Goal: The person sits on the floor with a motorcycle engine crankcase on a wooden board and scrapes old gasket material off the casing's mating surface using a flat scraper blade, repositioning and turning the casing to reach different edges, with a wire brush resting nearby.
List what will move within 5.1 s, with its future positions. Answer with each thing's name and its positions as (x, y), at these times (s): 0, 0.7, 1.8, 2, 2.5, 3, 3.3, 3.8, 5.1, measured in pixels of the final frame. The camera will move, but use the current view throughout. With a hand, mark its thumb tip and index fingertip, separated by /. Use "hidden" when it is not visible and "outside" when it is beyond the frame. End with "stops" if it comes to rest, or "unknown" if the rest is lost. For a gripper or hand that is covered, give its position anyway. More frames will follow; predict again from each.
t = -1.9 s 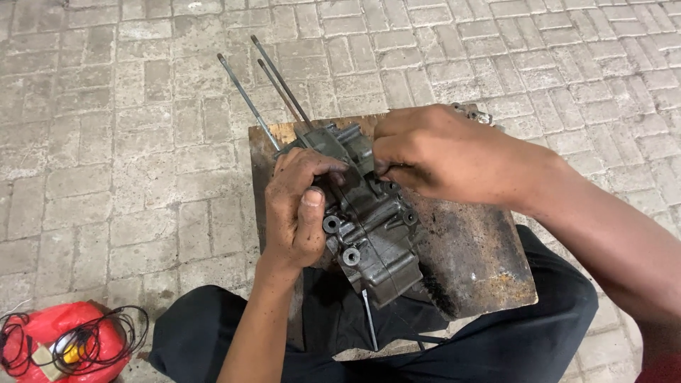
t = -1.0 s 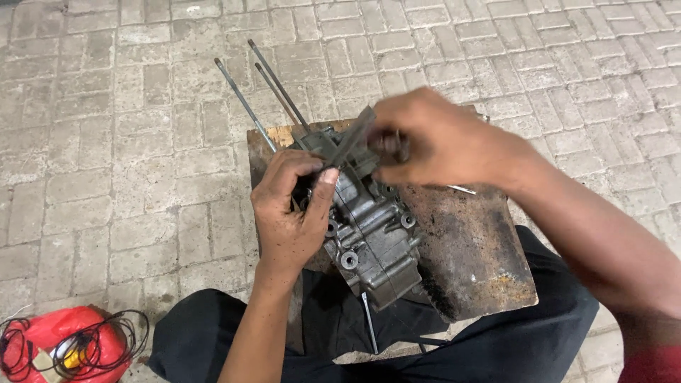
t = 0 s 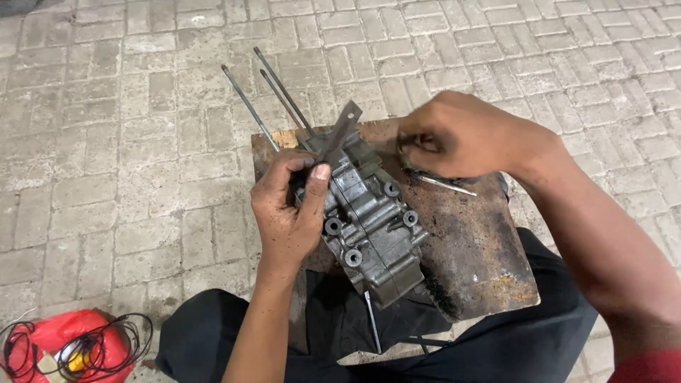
grey engine crankcase with long studs: (360, 211) (360, 211) (360, 211) (360, 211) (360, 211) (360, 211) (360, 211) (360, 211) (384, 179)
flat metal scraper blade: (338, 133) (340, 132) (358, 143) (387, 155) (437, 198) (417, 265) (383, 289) (378, 302) (405, 248)
left hand: (319, 163)/(319, 168) (317, 165)/(320, 166) (331, 166)/(331, 166) (360, 175)/(359, 173) (406, 213)/(401, 207) (378, 248)/(369, 245) (353, 240)/(338, 238) (322, 210)/(307, 192) (345, 200)/(346, 169)
right hand: (415, 153)/(415, 157) (379, 169)/(378, 165) (440, 174)/(451, 193) (435, 196)/(458, 123) (452, 241)/(482, 167) (428, 282)/(429, 279) (390, 308)/(387, 292) (392, 310)/(384, 307) (417, 258)/(408, 244)

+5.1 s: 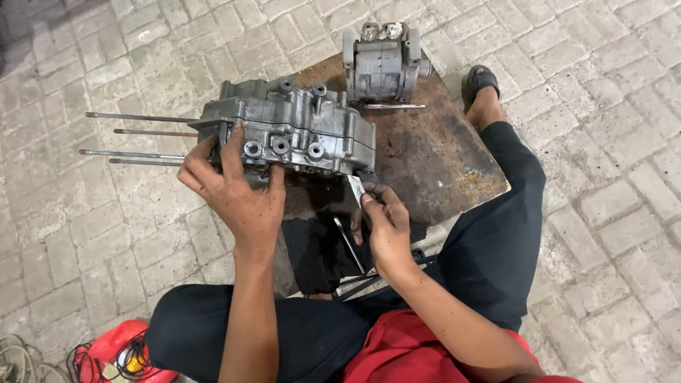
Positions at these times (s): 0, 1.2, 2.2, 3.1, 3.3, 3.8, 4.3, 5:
flat metal scraper blade: (359, 191) (357, 181) (358, 180) (360, 180) (361, 179) (355, 179) stops
left hand: (271, 161)/(244, 129) (268, 157)/(245, 126) (276, 159)/(252, 129) (282, 157)/(264, 127) stops
right hand: (371, 197)/(362, 187) (358, 184)/(357, 179) (365, 185)/(361, 179) (367, 186)/(361, 181) (371, 187)/(363, 181) (367, 186)/(357, 179) (357, 188)/(353, 180) (360, 185)/(355, 179)

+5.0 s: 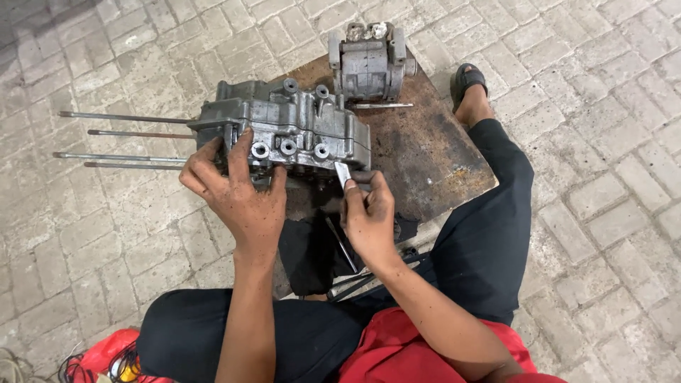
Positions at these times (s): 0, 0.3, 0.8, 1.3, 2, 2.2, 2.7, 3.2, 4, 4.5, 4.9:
grey engine crankcase with long studs: (287, 130) (290, 131) (283, 137) (279, 132) (281, 117) (283, 118) (282, 111) stops
flat metal scraper blade: (345, 177) (353, 175) (351, 183) (336, 179) (336, 168) (341, 164) stops
left hand: (274, 158)/(252, 129) (293, 172)/(253, 129) (295, 185)/(275, 106) (307, 173)/(264, 110) (313, 165)/(276, 121) (311, 165)/(279, 118) stops
right hand: (354, 184)/(349, 178) (359, 183)/(357, 179) (358, 184)/(340, 199) (341, 186)/(339, 197) (338, 174)/(328, 182) (343, 170)/(331, 180) (342, 175)/(330, 182) (343, 176)/(332, 183) (341, 173)/(331, 182) (340, 173)/(328, 184) (344, 169)/(333, 181)

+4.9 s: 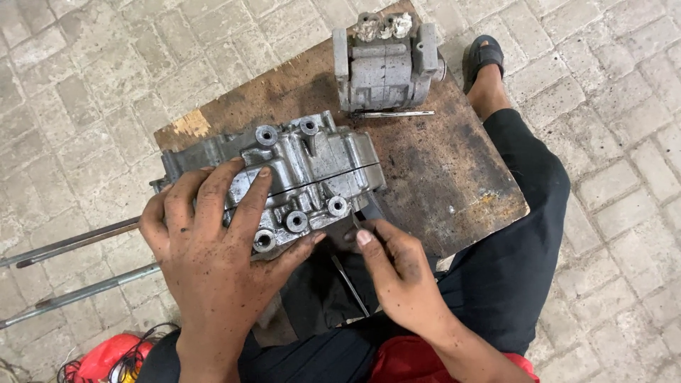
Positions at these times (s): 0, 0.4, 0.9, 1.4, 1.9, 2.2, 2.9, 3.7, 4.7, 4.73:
grey engine crankcase with long studs: (277, 187) (274, 188) (274, 191) (274, 193) (270, 196) (268, 196) (261, 194) (270, 180) stops
flat metal scraper blade: (356, 222) (356, 223) (357, 217) (357, 222) (353, 220) (354, 220) (338, 262) (346, 274) (390, 187) (390, 187)
left hand: (321, 233)/(270, 179) (322, 234)/(270, 178) (319, 233)/(270, 179) (316, 237)/(270, 182) (321, 238)/(266, 182) (316, 235)/(263, 183) (341, 312)/(314, 225) (298, 288)/(288, 287) (308, 243)/(299, 233) (306, 241)/(299, 232)
right hand: (361, 235)/(346, 246) (359, 237)/(345, 248) (361, 232)/(354, 250) (361, 238)/(362, 255) (360, 235)/(364, 245) (361, 235)/(363, 242) (357, 266)/(327, 267) (363, 283)/(342, 291) (394, 192)/(395, 215) (394, 192)/(394, 215)

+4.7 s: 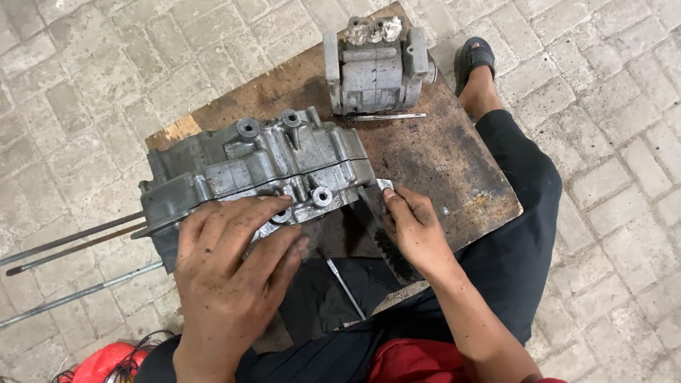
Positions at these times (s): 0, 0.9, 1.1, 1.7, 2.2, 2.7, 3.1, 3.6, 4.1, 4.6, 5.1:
flat metal scraper blade: (385, 188) (380, 188) (380, 188) (379, 191) (375, 190) (371, 193) (372, 190) (364, 206) (386, 191) (388, 181) (384, 187)
left hand: (301, 243)/(295, 234) (286, 236)/(289, 235) (284, 236)/(289, 233) (281, 237)/(288, 235) (284, 236)/(290, 232) (288, 234)/(290, 231) (296, 233)/(288, 233) (301, 235)/(294, 232) (294, 243)/(281, 242) (283, 236)/(256, 190) (260, 239)/(249, 193)
right hand: (390, 193)/(390, 216) (385, 192)/(382, 219) (384, 192)/(378, 218) (383, 198)/(377, 222) (386, 193)/(383, 200) (379, 198)/(385, 198) (384, 192)/(388, 193) (376, 220)/(372, 207) (390, 203)/(394, 191) (393, 194)/(397, 181) (393, 193)/(401, 200)

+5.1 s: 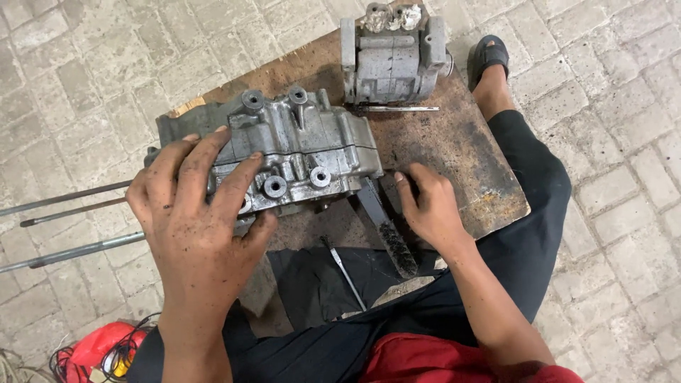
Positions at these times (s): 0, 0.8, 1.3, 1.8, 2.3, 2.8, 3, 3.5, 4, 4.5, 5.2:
grey engine crankcase with long studs: (266, 155) (260, 150) (258, 151) (262, 171) (272, 199) (294, 191) (290, 187) (286, 174) (285, 173) (285, 175) (282, 178)
flat metal scraper blade: (392, 172) (386, 167) (386, 167) (390, 175) (407, 182) (372, 190) (375, 183) (378, 172) (377, 169) (402, 183) (379, 220)
left hand: (267, 210)/(261, 159) (260, 207)/(256, 157) (261, 208)/(254, 157) (278, 210)/(248, 152) (271, 223)/(253, 182) (284, 210)/(276, 162) (287, 181)/(262, 148) (278, 183)/(251, 133) (271, 178)/(255, 132) (285, 184)/(259, 129) (274, 177)/(252, 134)
right hand: (400, 179)/(408, 186) (385, 171)/(389, 174) (383, 170)/(388, 179) (392, 180)/(403, 191) (397, 201)/(395, 159) (351, 245)/(352, 152) (345, 235)/(349, 145) (347, 220)/(353, 136) (362, 220)/(352, 140) (419, 177)/(414, 196) (391, 219)/(406, 222)

